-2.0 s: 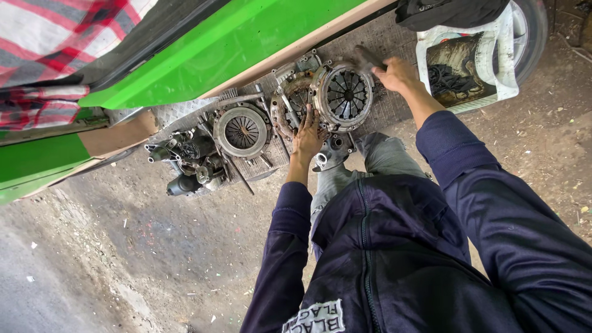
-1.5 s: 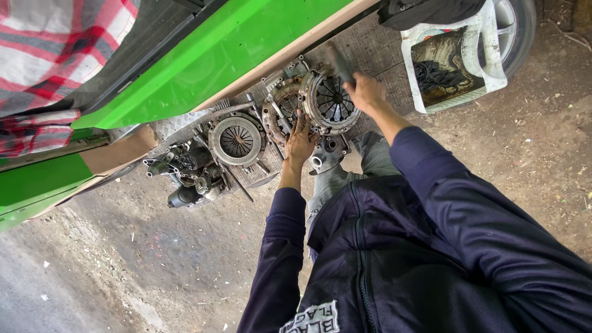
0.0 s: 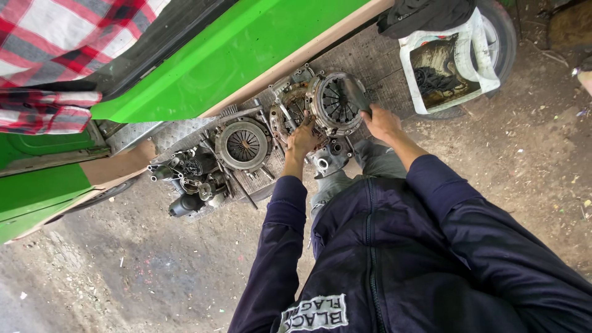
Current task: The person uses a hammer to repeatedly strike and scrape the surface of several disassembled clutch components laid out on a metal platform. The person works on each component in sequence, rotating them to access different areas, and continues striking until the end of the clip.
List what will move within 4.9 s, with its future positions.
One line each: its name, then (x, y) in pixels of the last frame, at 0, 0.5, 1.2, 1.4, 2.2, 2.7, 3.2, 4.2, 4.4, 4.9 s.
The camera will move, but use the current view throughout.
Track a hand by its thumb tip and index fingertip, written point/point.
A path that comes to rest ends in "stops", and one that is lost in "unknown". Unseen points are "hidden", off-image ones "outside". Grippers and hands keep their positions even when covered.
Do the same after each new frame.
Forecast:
dark-handled wire brush: (356, 95) (353, 100) (341, 92) (335, 94) (322, 106) (340, 90) (331, 98) (355, 98) (353, 101) (354, 107)
right hand: (359, 114)/(369, 111) (354, 121)/(363, 119) (349, 115)/(357, 112) (342, 113)/(351, 101) (337, 114)/(342, 106) (342, 110)/(352, 104) (343, 113)/(349, 103) (354, 119)/(358, 122) (355, 127)/(360, 128) (358, 131)/(362, 131)

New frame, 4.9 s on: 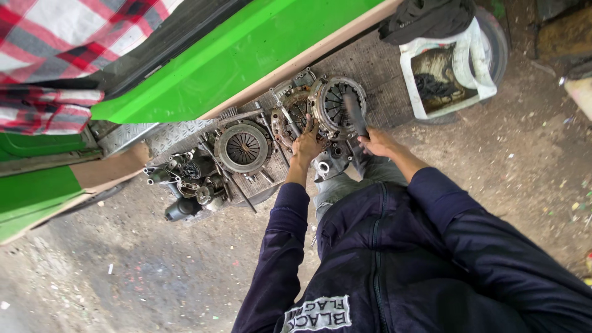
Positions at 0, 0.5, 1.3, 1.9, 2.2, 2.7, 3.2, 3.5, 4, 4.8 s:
dark-handled wire brush: (355, 114) (351, 116) (350, 103) (351, 102) (341, 103) (345, 106) (355, 106) (363, 108) (360, 109) (350, 105)
right hand: (359, 137)/(362, 137) (355, 139)/(365, 132) (354, 123)/(360, 125) (355, 120)/(363, 122) (351, 119)/(357, 125) (354, 124)/(358, 128) (360, 125)/(360, 130) (360, 123)/(362, 133) (356, 122)/(360, 128) (354, 126)/(357, 126)

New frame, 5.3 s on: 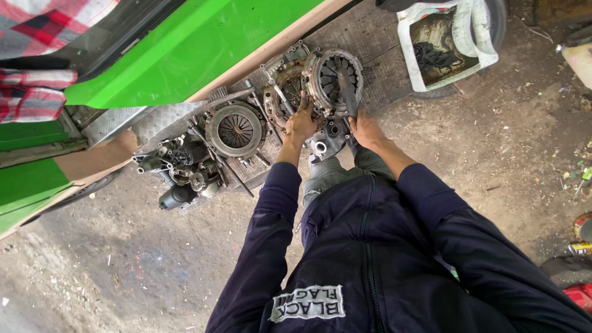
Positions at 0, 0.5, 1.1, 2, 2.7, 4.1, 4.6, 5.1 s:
dark-handled wire brush: (348, 94) (347, 101) (356, 104) (365, 110) (347, 103) (326, 83) (346, 70) (354, 67)
right hand: (350, 118)/(358, 115) (353, 124)/(361, 125) (361, 128)/(366, 127) (365, 131)/(373, 131) (354, 128)/(364, 125) (343, 98)/(354, 90) (356, 91)/(365, 91) (356, 88)/(363, 92)

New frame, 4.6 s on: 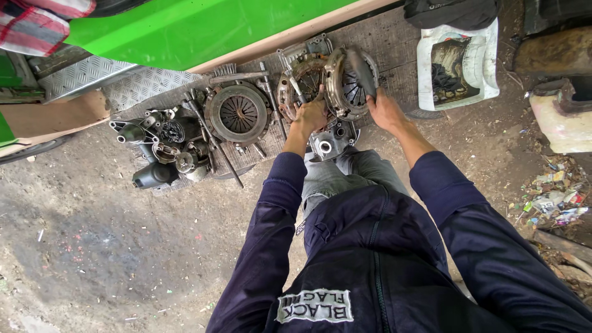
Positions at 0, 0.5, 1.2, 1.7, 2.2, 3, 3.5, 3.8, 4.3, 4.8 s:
dark-handled wire brush: (363, 74) (370, 72) (380, 68) (370, 76) (369, 114) (337, 114) (327, 116) (333, 118) (330, 114) (337, 98)
left hand: (315, 122)/(322, 92) (324, 118)/(320, 89) (315, 119)/(316, 89) (312, 122)/(314, 92) (309, 118)/(313, 90) (308, 114)/(311, 82) (308, 114)/(308, 81) stops
right hand: (369, 96)/(376, 99) (369, 94)/(373, 99) (375, 80)/(374, 93) (365, 87)/(366, 98) (370, 130)/(364, 137) (344, 136)/(349, 134) (338, 136)/(344, 132) (345, 140)/(349, 135) (334, 136)/(340, 138) (342, 119)/(342, 127)

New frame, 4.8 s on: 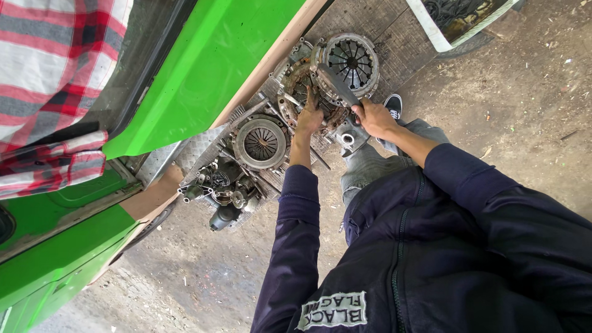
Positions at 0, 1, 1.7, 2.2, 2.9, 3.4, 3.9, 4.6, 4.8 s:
dark-handled wire brush: (339, 87) (364, 92) (361, 97) (361, 96) (365, 99) (366, 94) (371, 89) (360, 96) (363, 98)
left hand: (317, 118)/(306, 86) (322, 115)/(317, 81) (321, 114)/(315, 81) (315, 112)/(307, 82) (321, 116)/(313, 83) (321, 114)/(313, 86) stops
right hand: (352, 106)/(358, 112) (372, 113)/(379, 120) (373, 122)/(383, 119) (370, 121)/(380, 118) (374, 122)/(387, 119) (370, 118)/(381, 120) (372, 115)/(377, 111) (370, 115)/(380, 110) (374, 119)/(384, 115)

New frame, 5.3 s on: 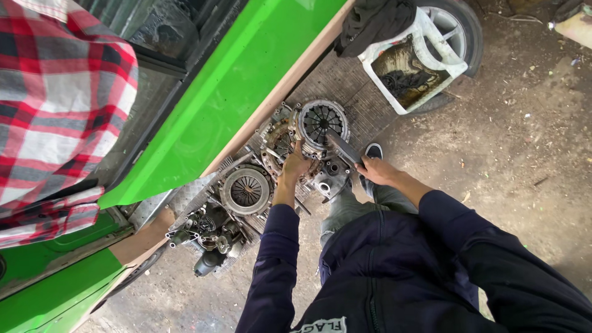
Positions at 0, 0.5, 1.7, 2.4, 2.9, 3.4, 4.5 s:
dark-handled wire brush: (345, 149) (346, 149) (351, 153) (359, 145) (364, 145) (353, 148) (350, 134)
left hand: (310, 162)/(297, 141) (312, 164)/(300, 141) (320, 167)/(303, 144) stops
right hand: (357, 167)/(366, 165) (365, 172)/(359, 161) (364, 170)/(371, 168) (367, 163)/(374, 165) (369, 163)/(377, 169) (368, 166)/(375, 168) (356, 156)/(357, 149)

